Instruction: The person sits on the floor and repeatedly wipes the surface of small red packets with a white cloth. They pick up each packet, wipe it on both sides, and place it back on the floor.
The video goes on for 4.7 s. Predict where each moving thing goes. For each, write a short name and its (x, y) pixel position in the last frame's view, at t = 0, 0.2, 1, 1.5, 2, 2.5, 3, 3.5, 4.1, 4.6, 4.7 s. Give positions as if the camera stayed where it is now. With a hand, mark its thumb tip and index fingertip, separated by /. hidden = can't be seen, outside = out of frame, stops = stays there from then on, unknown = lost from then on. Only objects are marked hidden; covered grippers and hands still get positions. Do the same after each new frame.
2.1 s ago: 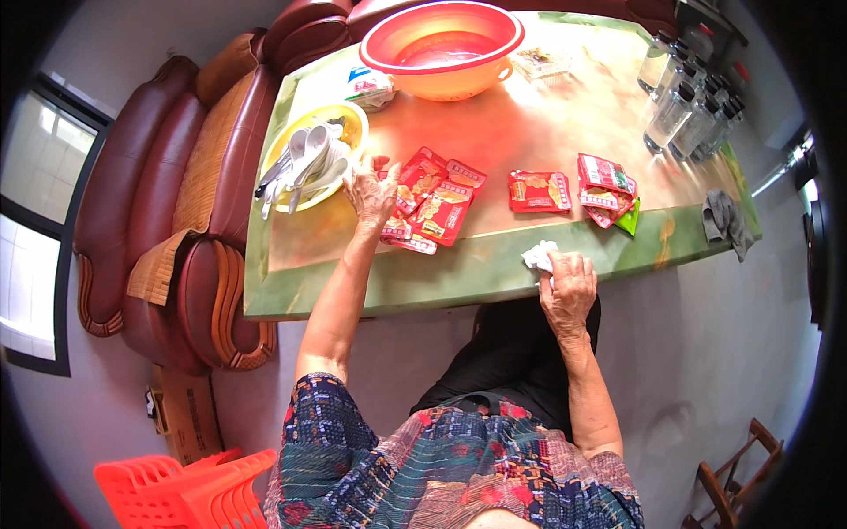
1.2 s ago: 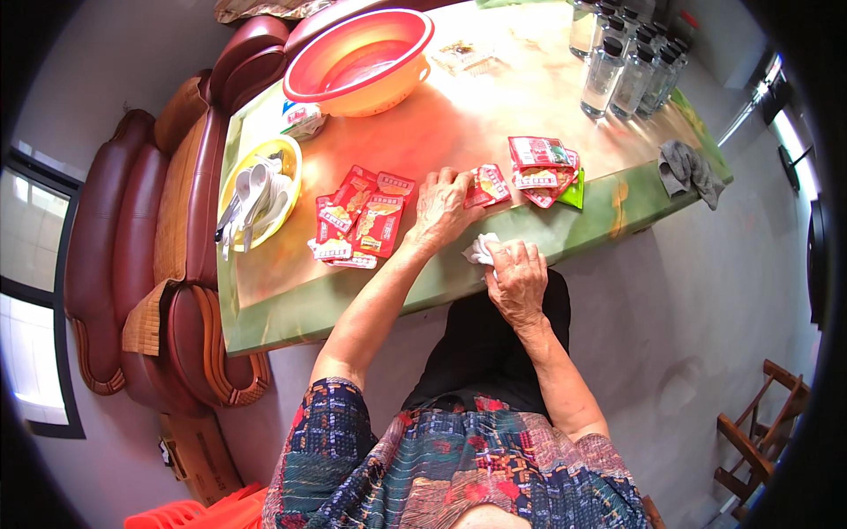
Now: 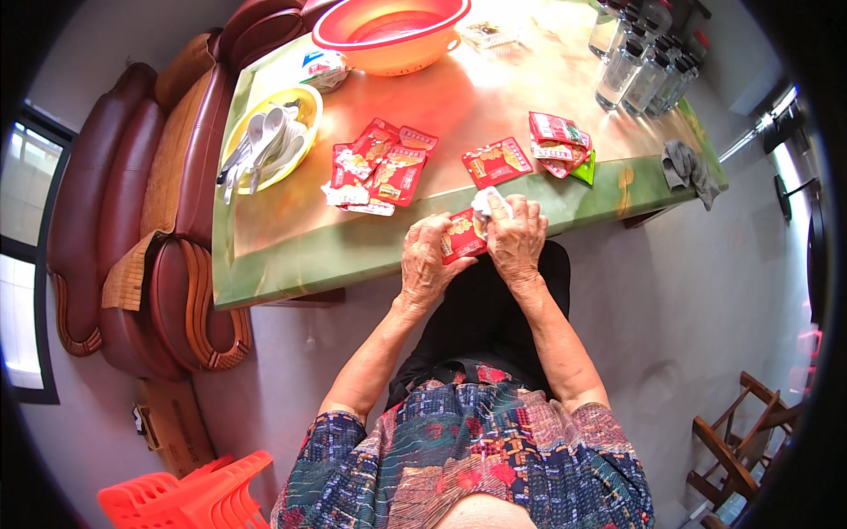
crumpled white cloth: (486, 204) (486, 211) (490, 247) (488, 207) (468, 203) (448, 226) (452, 203) (457, 204) (456, 224) (457, 227) (464, 229)
small red snack packet: (466, 233) (463, 235) (469, 223) (463, 216) (458, 226) (456, 215) (453, 232) (450, 236) (456, 218) (462, 220) (468, 222)
left hand: (468, 262)/(448, 219) (468, 258)/(454, 234) (463, 254)/(476, 230) (481, 255)/(486, 243) (459, 257)/(466, 251) stops
right hand: (489, 218)/(492, 196) (485, 227)/(488, 205) (504, 256)/(494, 234) (495, 222)/(490, 202) (479, 216)/(474, 194) (461, 237)/(448, 222) (457, 227)/(451, 204) (462, 227)/(458, 198) (468, 246)/(453, 221) (473, 254)/(455, 243) (484, 255)/(463, 247)

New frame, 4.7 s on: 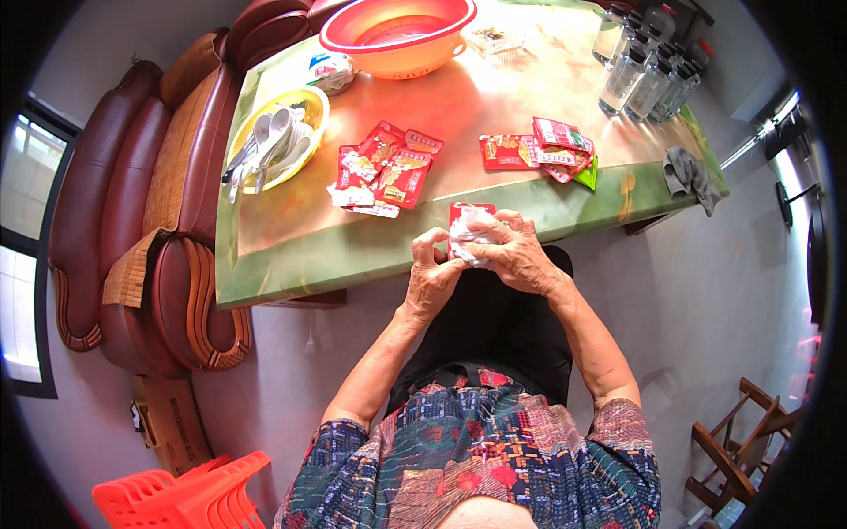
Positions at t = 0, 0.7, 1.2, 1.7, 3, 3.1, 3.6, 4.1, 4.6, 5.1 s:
crumpled white cloth: (467, 233) (502, 206) (457, 219) (483, 225) (454, 218) (471, 215) (505, 217) (439, 220) (487, 217) (486, 216)
small red snack packet: (471, 226) (478, 224) (454, 216) (464, 222) (450, 222) (458, 220) (468, 221) (464, 216) (463, 221) (480, 218)
left hand: (458, 262)/(470, 261) (461, 247)/(465, 239) (444, 218)/(448, 215) (445, 219)/(453, 217) (437, 214)/(451, 214) (438, 214)/(452, 214) (434, 214)/(449, 214) (416, 210)/(446, 216) (440, 217)/(451, 213) (422, 211)/(444, 213)
right hand: (487, 259)/(466, 251) (508, 230)/(501, 204) (470, 237)/(468, 208) (488, 248)/(493, 220) (464, 219)/(464, 193) (480, 221)/(479, 195) (507, 218)/(499, 193) (448, 244)/(438, 220) (487, 233)/(489, 206) (442, 229)/(438, 206)

